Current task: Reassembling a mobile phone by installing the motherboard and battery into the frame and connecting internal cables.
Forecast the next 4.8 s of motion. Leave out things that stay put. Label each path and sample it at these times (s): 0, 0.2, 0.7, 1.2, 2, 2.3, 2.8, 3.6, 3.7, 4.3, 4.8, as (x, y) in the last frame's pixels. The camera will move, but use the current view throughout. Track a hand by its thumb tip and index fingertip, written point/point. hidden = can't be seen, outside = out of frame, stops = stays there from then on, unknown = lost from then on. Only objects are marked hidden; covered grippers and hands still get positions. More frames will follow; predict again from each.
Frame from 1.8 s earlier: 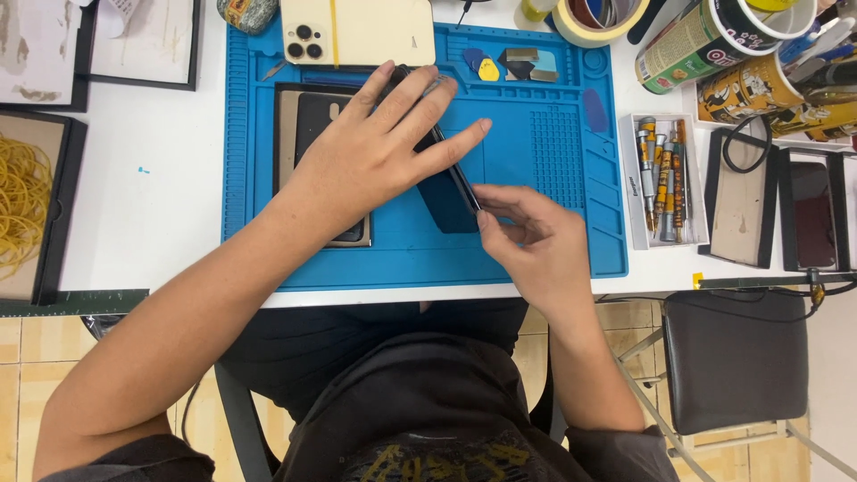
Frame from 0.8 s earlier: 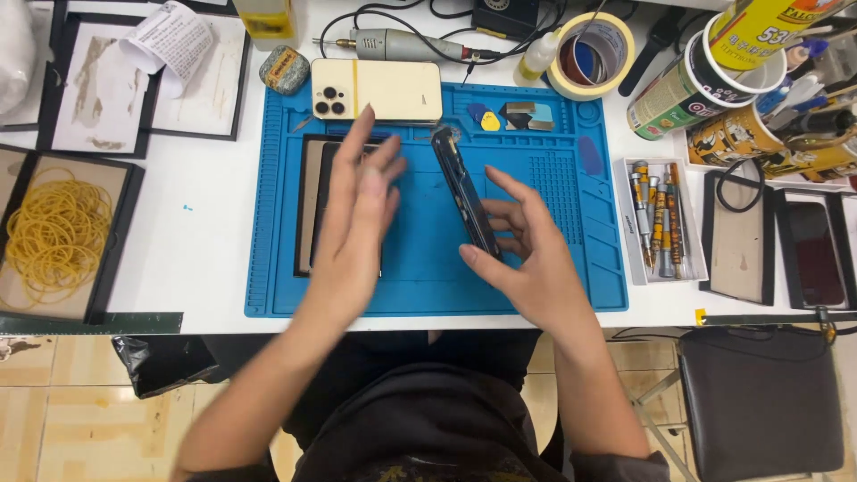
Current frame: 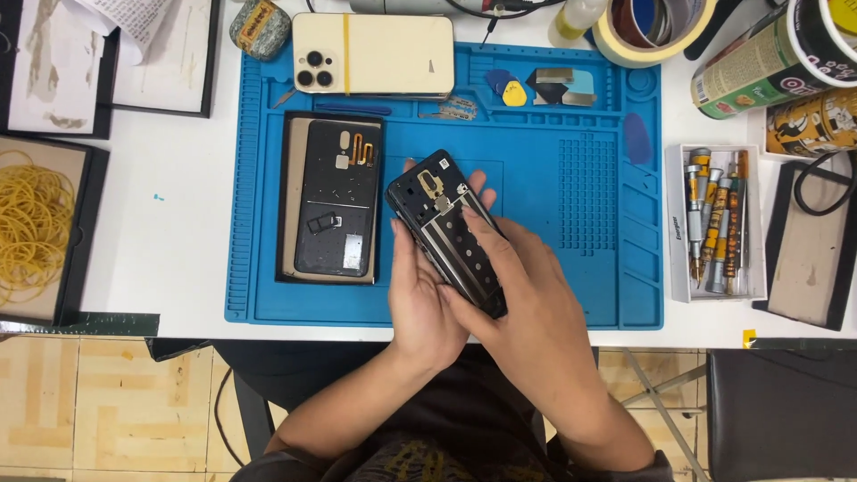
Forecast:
opened Oppo phone with battery and motherboard: (443, 241) (431, 241) (445, 236) (452, 236) (453, 232) (454, 233) (449, 244) (458, 278) (456, 282) (466, 283) (462, 267)
black phone midframe with silver plate: (453, 233) (460, 229) (489, 211) (530, 200) (539, 196) (544, 203) (539, 182) (325, 194) (326, 196) (316, 205) (316, 210)
left hand: (395, 224)/(446, 181) (395, 220)/(453, 179) (389, 219)/(418, 169) (389, 216)/(436, 174) (385, 213)/(421, 163) (382, 215)/(422, 164) (389, 218)/(429, 167) (410, 225)/(450, 215) (404, 226)/(446, 217) (414, 227)/(458, 210) (407, 231)/(484, 199)
right hand: (448, 292)/(468, 212) (457, 285)/(474, 205) (496, 268)/(495, 198) (570, 236)/(542, 199) (576, 211)/(556, 187) (582, 214)/(562, 193) (541, 215)/(541, 177) (278, 229)/(323, 194) (281, 234)/(325, 199) (304, 242)/(354, 199) (603, 272)/(592, 263)

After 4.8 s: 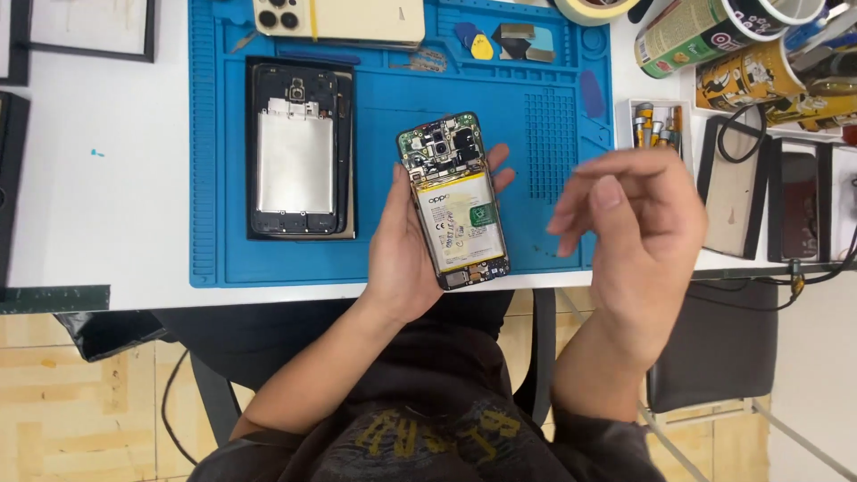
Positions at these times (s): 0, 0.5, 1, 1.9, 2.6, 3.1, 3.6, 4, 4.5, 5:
opened Oppo phone with battery and motherboard: (454, 202) (477, 217) (480, 182) (482, 188) (484, 190) (485, 191) (494, 190) (483, 206) (479, 204) (475, 195)
left hand: (400, 166)/(472, 136) (443, 169)/(472, 153) (385, 188)/(449, 140) (383, 192)/(452, 147) (380, 188)/(454, 148) (380, 185)/(457, 146) (429, 213)/(463, 142) (439, 205)/(464, 171) (432, 187)/(470, 175) (435, 181)/(467, 177)
right hand: (604, 176)/(589, 173) (494, 224)/(487, 207) (496, 207)/(504, 187) (502, 214)/(511, 177) (500, 218)/(511, 180) (500, 219)/(512, 176) (511, 211)/(521, 197) (513, 208)/(508, 175) (510, 202)/(528, 166) (514, 184)/(521, 166)

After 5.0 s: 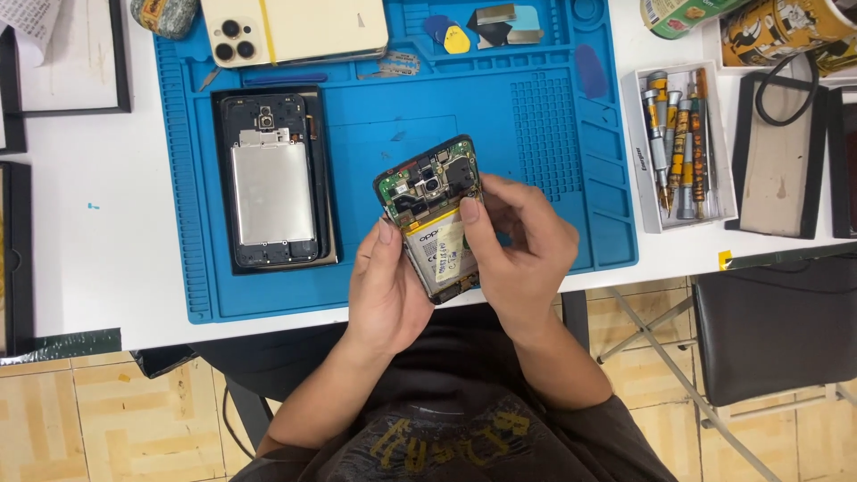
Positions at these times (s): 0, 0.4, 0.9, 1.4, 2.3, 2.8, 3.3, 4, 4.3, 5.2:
opened Oppo phone with battery and motherboard: (435, 218) (435, 214) (434, 215) (432, 216) (438, 227) (429, 222) (428, 227) (423, 226) stops
left hand: (387, 210)/(424, 201) (385, 208)/(422, 196) (384, 212)/(419, 195) (385, 213)/(418, 192) (390, 229)/(420, 205) (452, 215)/(440, 212) (459, 216)/(439, 206) (454, 216)/(436, 207) (453, 218)/(434, 201) (445, 219)/(429, 208)
right hand: (480, 200)/(485, 180) (493, 197)/(486, 182) (488, 191)/(475, 176) (489, 194)/(475, 179) (473, 203)/(470, 204) (468, 208)/(472, 209) (473, 216)/(479, 218) (461, 214)/(469, 216) (459, 213)/(463, 214) (460, 218)/(459, 213)

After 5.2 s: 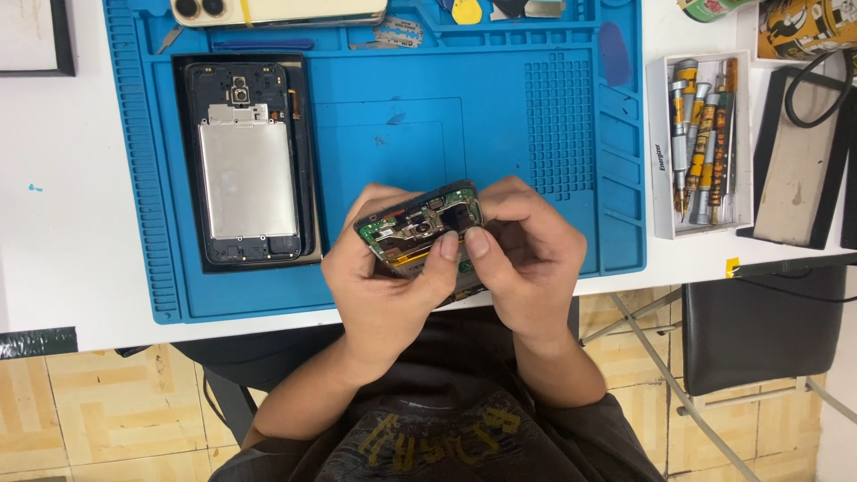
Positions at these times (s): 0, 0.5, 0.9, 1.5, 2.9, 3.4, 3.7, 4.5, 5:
opened Oppo phone with battery and motherboard: (422, 241) (420, 241) (421, 241) (420, 240) (416, 226) (413, 223) (413, 223) (412, 219) (421, 214)
left hand: (454, 231)/(435, 214) (455, 233)/(433, 211) (456, 234)/(433, 207) (453, 237)/(433, 211) (426, 212)/(417, 201) (422, 212)/(413, 201) (420, 212)/(414, 202) (419, 203)/(407, 169) (441, 203)/(420, 160)
right hand: (471, 229)/(469, 221) (466, 232)/(470, 221) (470, 233)/(470, 221) (466, 230)/(469, 219) (473, 203)/(489, 199) (469, 207)/(482, 205) (469, 202)/(478, 200) (469, 206)/(478, 196) (470, 198)/(497, 185)

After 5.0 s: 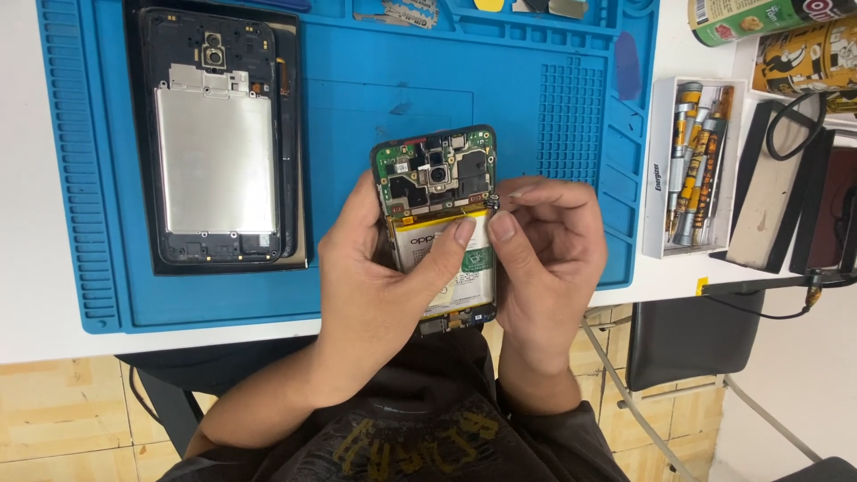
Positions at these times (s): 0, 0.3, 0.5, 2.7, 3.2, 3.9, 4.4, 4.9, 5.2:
opened Oppo phone with battery and motherboard: (439, 230) (445, 227) (452, 218) (476, 252) (455, 274) (486, 253) (481, 218) stops
metal scissors with brass handles: hidden hidden hidden hidden hidden (714, 341) (629, 336) (586, 303) (585, 304)
left hand: (469, 223)/(445, 169) (477, 228)/(434, 133) (487, 234)/(416, 119) (475, 300)/(503, 235) (455, 250)/(467, 259) (444, 238)/(462, 264) (453, 236)/(451, 253) stops

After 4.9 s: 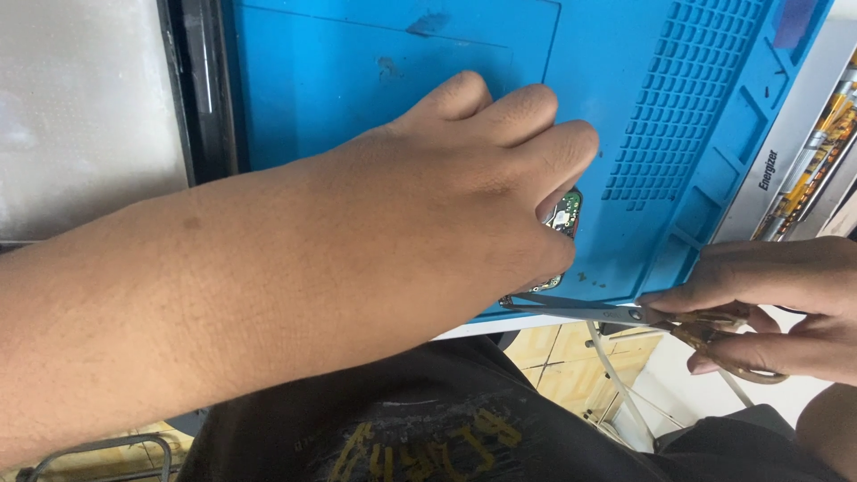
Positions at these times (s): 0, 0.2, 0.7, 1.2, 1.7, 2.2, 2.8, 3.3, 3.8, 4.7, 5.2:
opened Oppo phone with battery and motherboard: (561, 221) (560, 220) (560, 218) (561, 218) (561, 232) (522, 325) (581, 354) (550, 345) hidden hidden hidden
metal scissors with brass handles: (649, 317) (646, 316) (646, 317) (645, 313) (737, 324) outside hidden hidden hidden hidden hidden
left hand: (514, 257)/(517, 262) (517, 248)/(511, 261) (513, 245)/(509, 255) (512, 249)/(521, 244) (499, 243)/(528, 246) (522, 355)/(545, 357) (540, 407)/(600, 369) (535, 411)/(607, 251) unknown
right hand: (698, 362)/(635, 292) (694, 364)/(634, 295) (695, 365)/(632, 294) (690, 350)/(623, 290) (774, 374)/(703, 310) outside outside unknown

